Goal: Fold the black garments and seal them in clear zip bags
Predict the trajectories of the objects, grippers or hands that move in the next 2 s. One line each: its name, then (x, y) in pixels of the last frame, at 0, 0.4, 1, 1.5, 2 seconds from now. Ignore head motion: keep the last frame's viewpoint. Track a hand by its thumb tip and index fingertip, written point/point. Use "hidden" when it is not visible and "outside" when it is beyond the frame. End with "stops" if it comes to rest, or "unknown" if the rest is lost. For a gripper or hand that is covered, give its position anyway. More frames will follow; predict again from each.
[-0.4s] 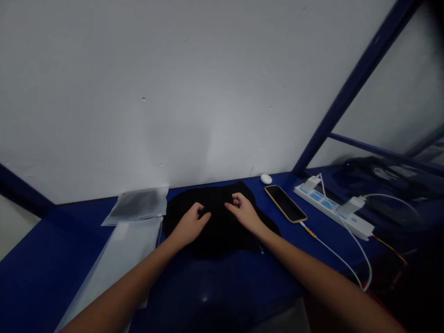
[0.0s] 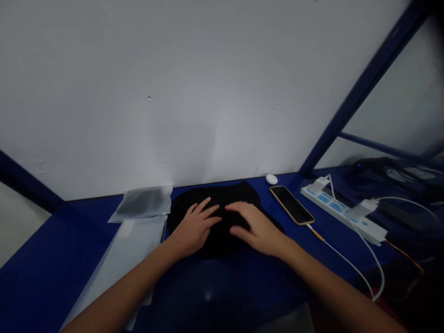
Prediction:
black garment: (222, 220) (222, 221) (226, 200) (230, 208) (228, 204)
left hand: (210, 226)/(224, 218) (221, 245)/(222, 209) (224, 189)/(217, 185) (221, 219)/(226, 209) (225, 213)/(221, 200)
right hand: (229, 230)/(225, 209) (230, 231)/(225, 219) (226, 207)/(227, 192) (238, 218)/(235, 198) (240, 209)/(234, 201)

